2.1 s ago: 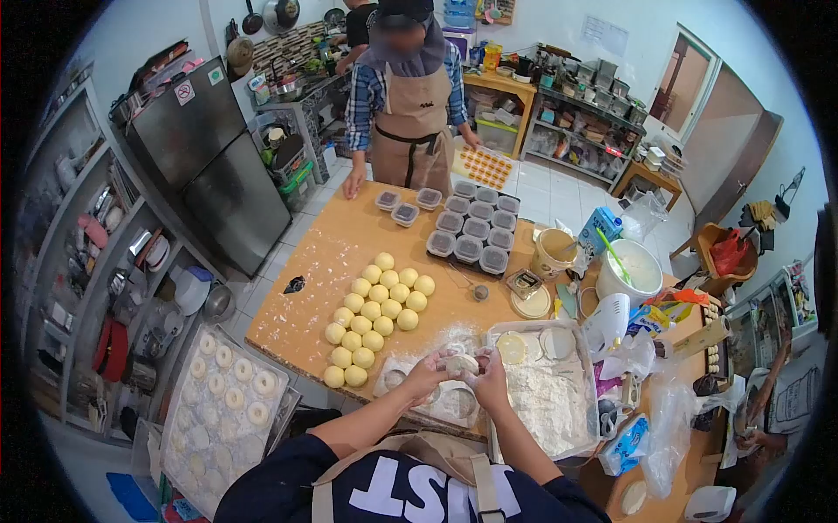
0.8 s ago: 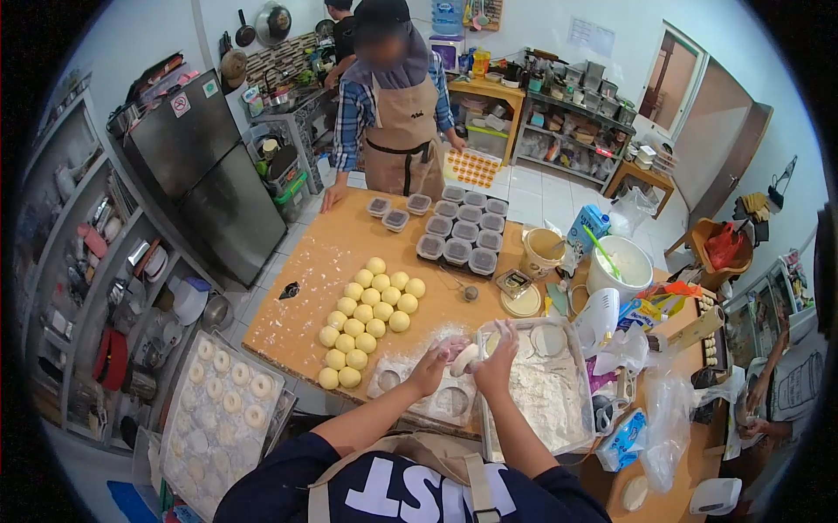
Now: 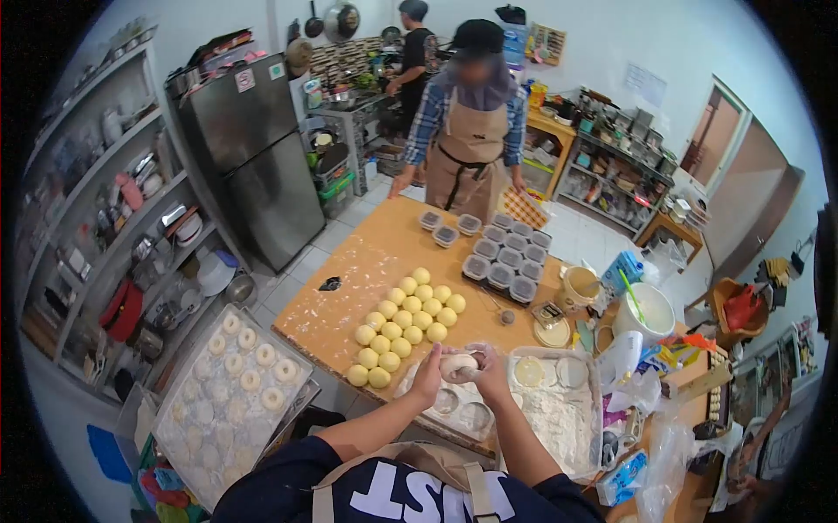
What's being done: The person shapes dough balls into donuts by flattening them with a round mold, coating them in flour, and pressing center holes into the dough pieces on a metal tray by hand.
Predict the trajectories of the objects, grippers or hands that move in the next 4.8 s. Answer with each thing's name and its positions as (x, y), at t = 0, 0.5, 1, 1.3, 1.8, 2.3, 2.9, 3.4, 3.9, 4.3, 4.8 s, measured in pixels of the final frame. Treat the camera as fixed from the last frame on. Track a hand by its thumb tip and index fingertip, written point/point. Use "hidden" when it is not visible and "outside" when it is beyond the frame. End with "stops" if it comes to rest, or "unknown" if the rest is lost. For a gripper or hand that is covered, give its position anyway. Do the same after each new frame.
floured dough donut: (458, 367) (322, 360) (238, 365) (225, 367) (223, 377) (226, 370) (205, 366) (195, 363) stops
left hand: (434, 342)/(456, 352) (298, 342)/(318, 355) (209, 354)/(231, 355) (192, 358)/(213, 357) (193, 357)/(213, 361) (192, 357)/(211, 356) (177, 354)/(195, 354) (171, 356)/(189, 356) (179, 358)/(195, 363) (185, 354)/(194, 359) (199, 374)/(201, 366)
right hand: (457, 371)/(467, 348) (304, 351)/(314, 345) (226, 340)/(230, 342) (216, 340)/(220, 343) (208, 350)/(216, 353) (219, 346)/(222, 348) (196, 345)/(205, 349) (183, 340)/(188, 348) (193, 346)/(201, 352) (193, 350)/(204, 350) (208, 364)/(199, 359)

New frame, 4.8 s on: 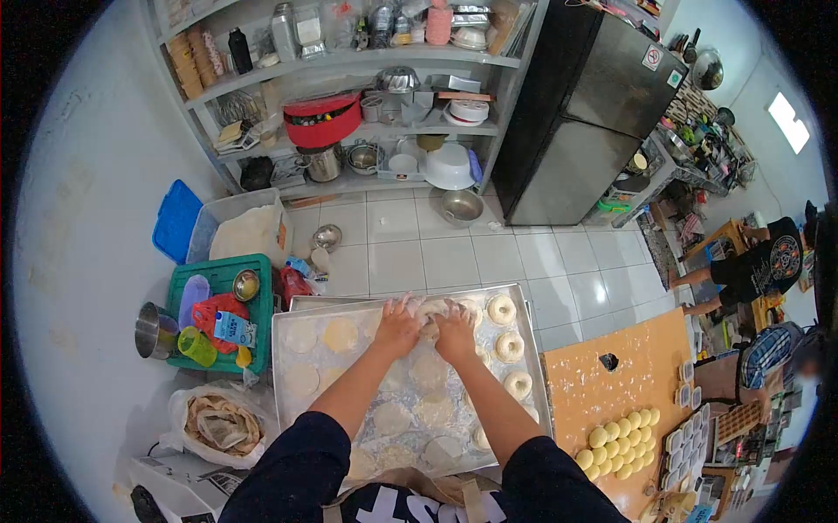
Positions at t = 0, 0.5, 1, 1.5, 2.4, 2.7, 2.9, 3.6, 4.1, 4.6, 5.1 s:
white three-hole mold: (585, 521) (585, 521) (585, 521) (585, 521) outside outside outside outside outside (574, 515) (569, 508)
left hand: (419, 331)/(425, 320) (418, 339)/(413, 324) (454, 411)/(465, 365) (603, 498)/(630, 482) outside/(623, 519) outside/(622, 519) outside/(623, 519) outside outside outside/(605, 513) (570, 520)/(601, 506)
right hand: (443, 334)/(434, 316) (450, 341)/(446, 317) (515, 433)/(529, 407) outside outside outside outside outside outside outside outside

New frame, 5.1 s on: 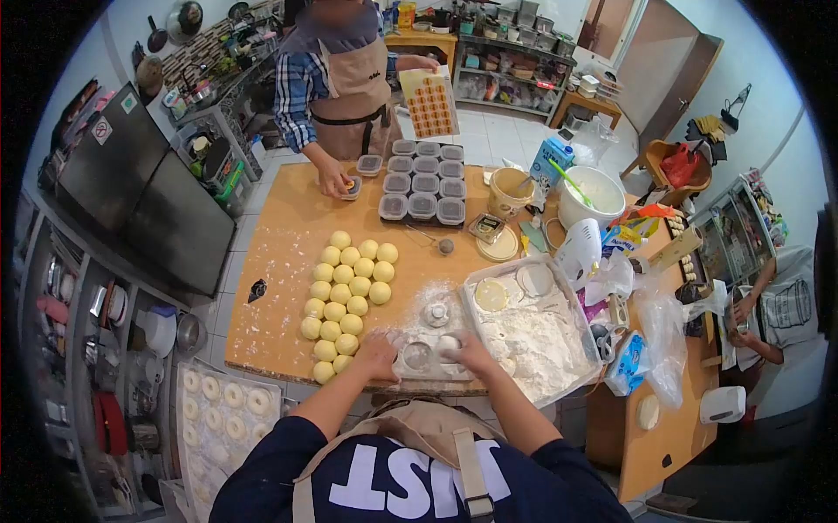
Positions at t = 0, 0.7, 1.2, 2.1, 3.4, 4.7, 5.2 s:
floured dough donut: (449, 346) (416, 355) stops
round white dough press: (437, 312) (434, 315) (409, 351) (409, 353) (410, 353) (408, 354) (419, 355)
right hand: (441, 355)/(444, 339) (439, 319)/(435, 310) (416, 357)/(414, 351) (419, 360)/(413, 354) (420, 355)/(414, 351) (415, 357)/(413, 356) (425, 359)/(422, 353)

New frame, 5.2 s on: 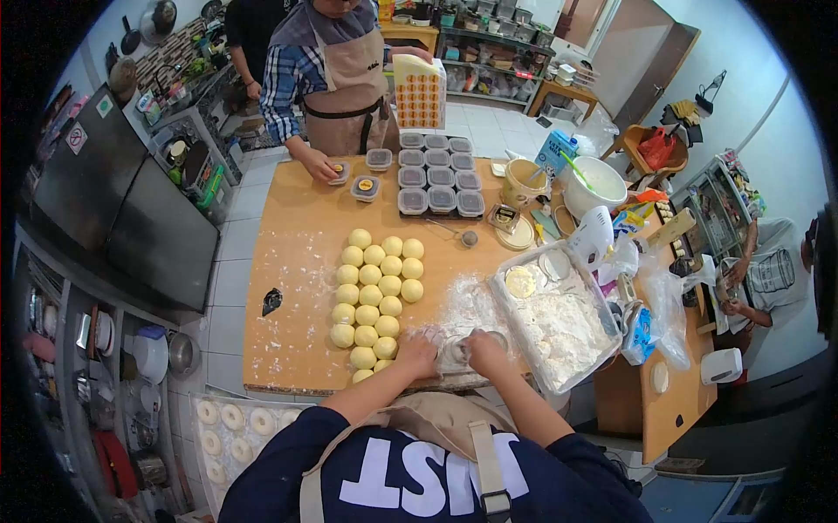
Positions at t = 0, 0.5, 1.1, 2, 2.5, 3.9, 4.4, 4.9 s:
round white dough press: (463, 349) (454, 350) (454, 351) (453, 350) (454, 350) (475, 292) stops

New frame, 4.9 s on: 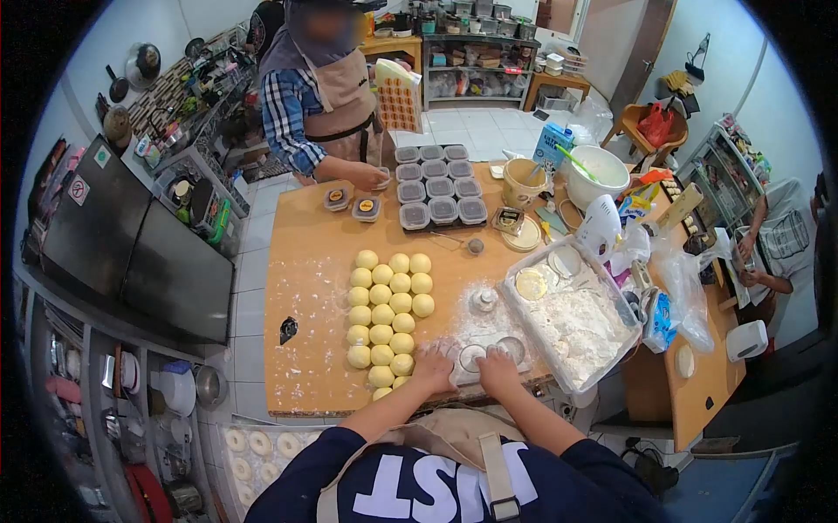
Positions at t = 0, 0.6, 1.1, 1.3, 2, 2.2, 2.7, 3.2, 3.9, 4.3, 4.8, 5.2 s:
floured dough donut: (471, 357) (471, 357) (467, 361) (471, 360) (504, 336) (500, 330) (503, 328) (510, 328) (519, 320) (523, 318) (466, 351) (338, 429)
white three-hole mold: (471, 360) (452, 328) (413, 321) (425, 331) (477, 361) stops
left hand: (456, 388)/(455, 344) (442, 370)/(425, 321) (415, 368)/(384, 321) (422, 375)/(390, 330) (475, 385)/(466, 333) (500, 344)/(485, 317) (507, 337)/(493, 319) (507, 324)/(499, 316) (497, 318)/(505, 304) (499, 315)/(507, 303) (421, 335)/(444, 328) (293, 427)/(319, 414)
right hand: (483, 367)/(481, 365) (521, 335)/(520, 330) (481, 362)/(478, 351) (481, 364)/(480, 353) (504, 339)/(505, 319) (497, 339)/(497, 315) (505, 338)/(512, 315) (510, 330)/(512, 302) (514, 317)/(528, 273) (519, 313)/(520, 281) (456, 330)/(450, 332) (317, 411)/(321, 413)

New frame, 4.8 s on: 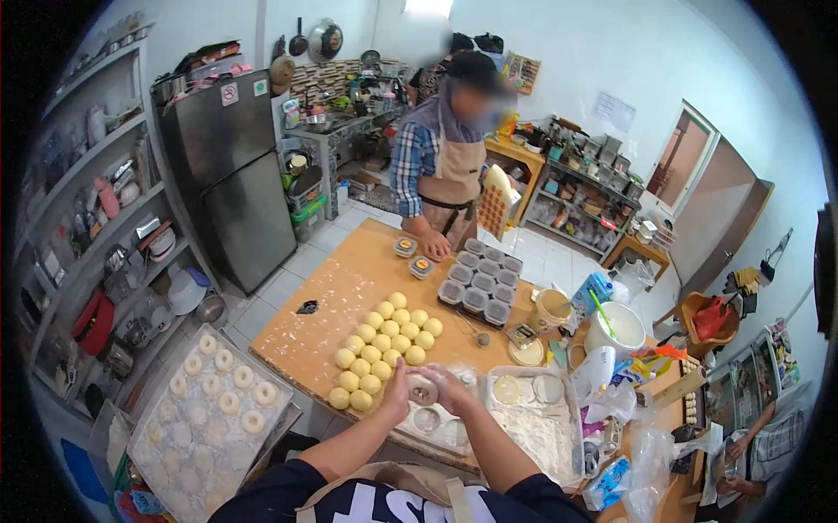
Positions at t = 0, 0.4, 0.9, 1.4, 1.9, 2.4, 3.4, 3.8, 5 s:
floured dough donut: (420, 390) (295, 375) (218, 388) (194, 408) (192, 403) (189, 402) (192, 415) (186, 407) (199, 411)
left hand: (397, 357)/(417, 367) (266, 350)/(290, 358) (189, 379)/(209, 378) (169, 392)/(189, 395) (167, 391)/(186, 391) (164, 397)/(179, 390) (170, 406)/(186, 405) (166, 406)/(182, 400) (181, 407)/(189, 410)
right hand: (423, 368)/(419, 371) (292, 349)/(293, 356) (214, 363)/(216, 369) (180, 381)/(185, 386) (177, 380)/(184, 379) (178, 376)/(183, 380) (177, 394)/(182, 401) (176, 387)/(181, 390) (200, 405)/(202, 396)

